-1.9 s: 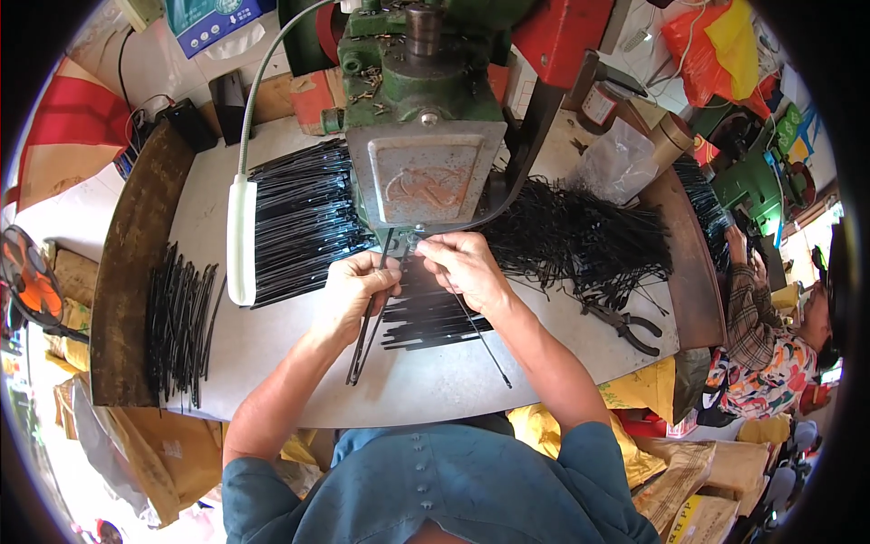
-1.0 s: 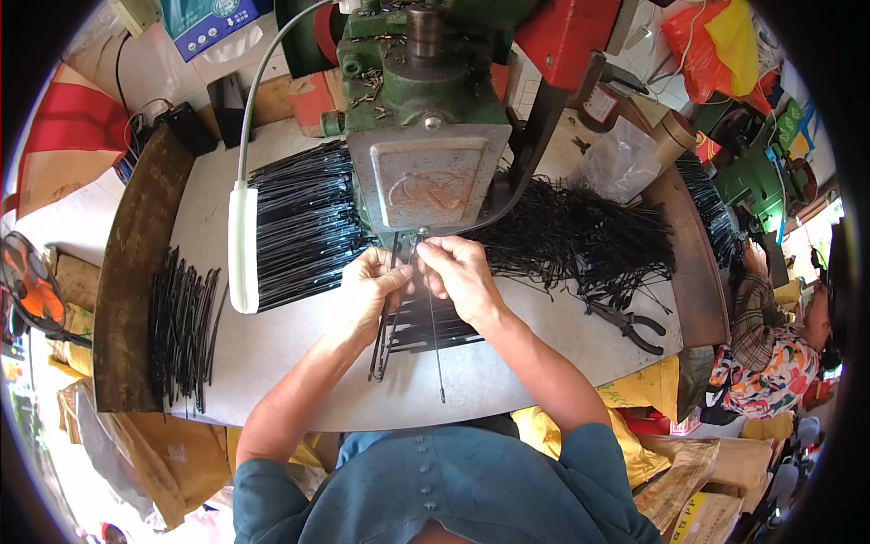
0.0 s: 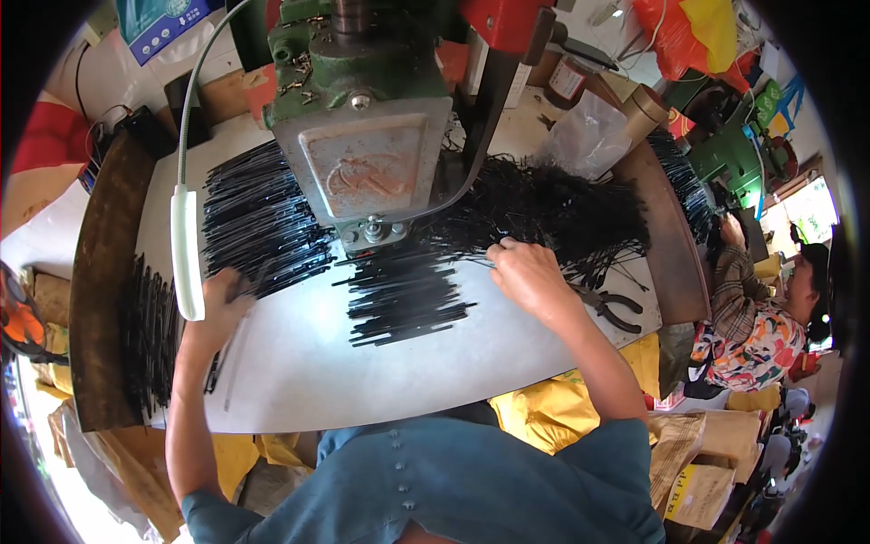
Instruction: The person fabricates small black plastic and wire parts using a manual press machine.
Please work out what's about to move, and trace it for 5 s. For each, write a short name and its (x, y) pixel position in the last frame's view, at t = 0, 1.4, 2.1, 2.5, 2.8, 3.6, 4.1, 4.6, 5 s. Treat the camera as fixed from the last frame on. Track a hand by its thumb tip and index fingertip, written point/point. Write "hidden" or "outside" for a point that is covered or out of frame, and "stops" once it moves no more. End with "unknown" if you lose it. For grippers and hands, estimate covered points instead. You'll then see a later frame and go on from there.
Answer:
thin black wire with plastic tip: hidden (414, 245) (391, 236) (393, 235) (394, 233) (388, 236) (433, 236) (433, 229) (426, 229)
black channel rib: hidden hidden hidden hidden hidden hidden (292, 280) (308, 289) (314, 281)
left hand: (249, 297)/(240, 281) (355, 273)/(356, 264) (351, 248)/(352, 234) (354, 248)/(357, 235) (353, 247)/(357, 235) (388, 285)/(387, 270) (298, 286)/(299, 279) (346, 257)/(349, 237) (347, 255)/(352, 235)
right hand: (498, 264)/(498, 258) (416, 254)/(417, 259) (392, 239)/(391, 249) (394, 239)/(394, 246) (394, 239)/(394, 246) (386, 236)/(384, 248) (440, 225)/(434, 233) (424, 226)/(424, 226) (417, 220)/(415, 219)

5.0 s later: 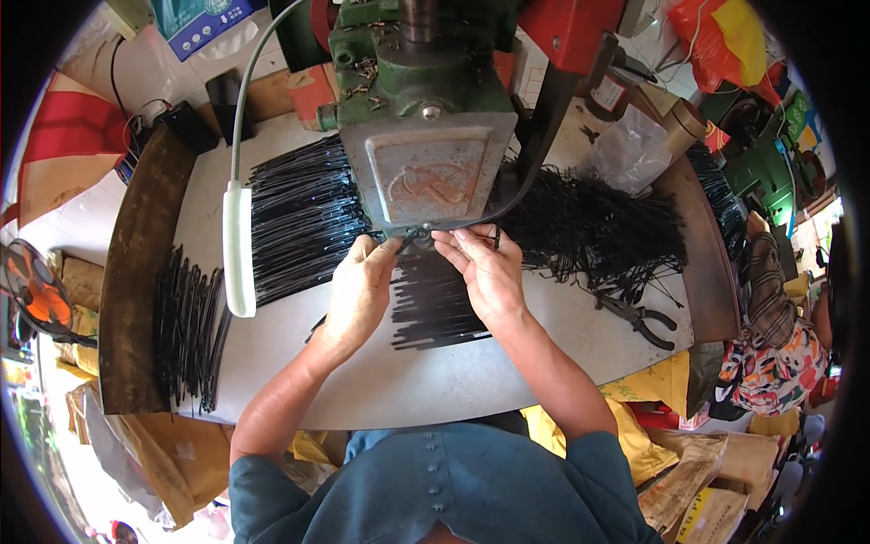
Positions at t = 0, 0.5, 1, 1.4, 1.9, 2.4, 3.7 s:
thin black wire with plastic tip: (470, 237) (469, 235) (470, 235) (470, 234) (461, 285) (454, 245) (470, 231)
black channel rib: (357, 283) (356, 281) (359, 282) (354, 286) (366, 324) (392, 275) (386, 251)
left hand: (391, 259)/(397, 239) (391, 257)/(400, 240) (392, 257)/(400, 239) (391, 259)/(399, 241) (384, 296)/(384, 311) (412, 290)/(404, 264) (397, 227)/(410, 241)
right hand: (462, 227)/(459, 226) (462, 227)/(459, 226) (462, 227)/(459, 225) (462, 228)/(459, 226) (440, 277)/(450, 279) (453, 244)/(448, 244) (486, 218)/(476, 223)

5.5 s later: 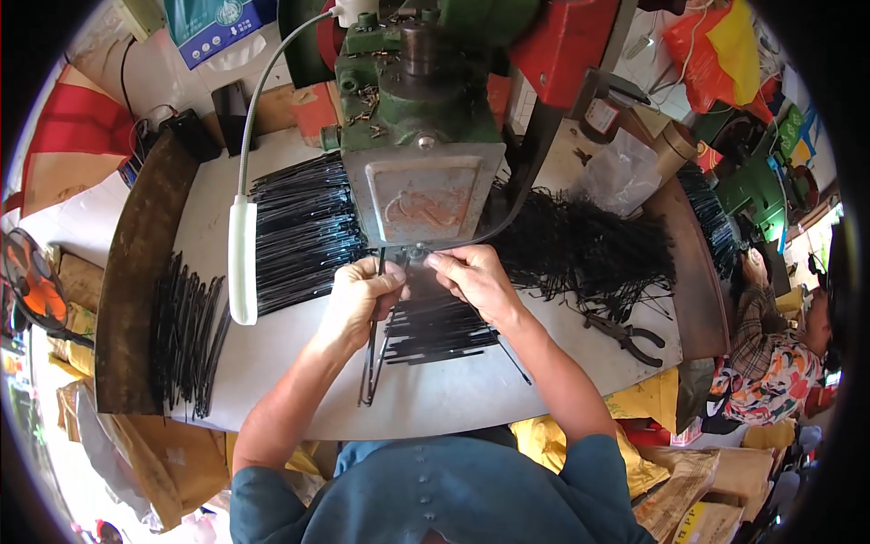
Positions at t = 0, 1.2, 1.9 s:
thin black wire with plastic tip: (483, 321) (478, 328) (433, 337)

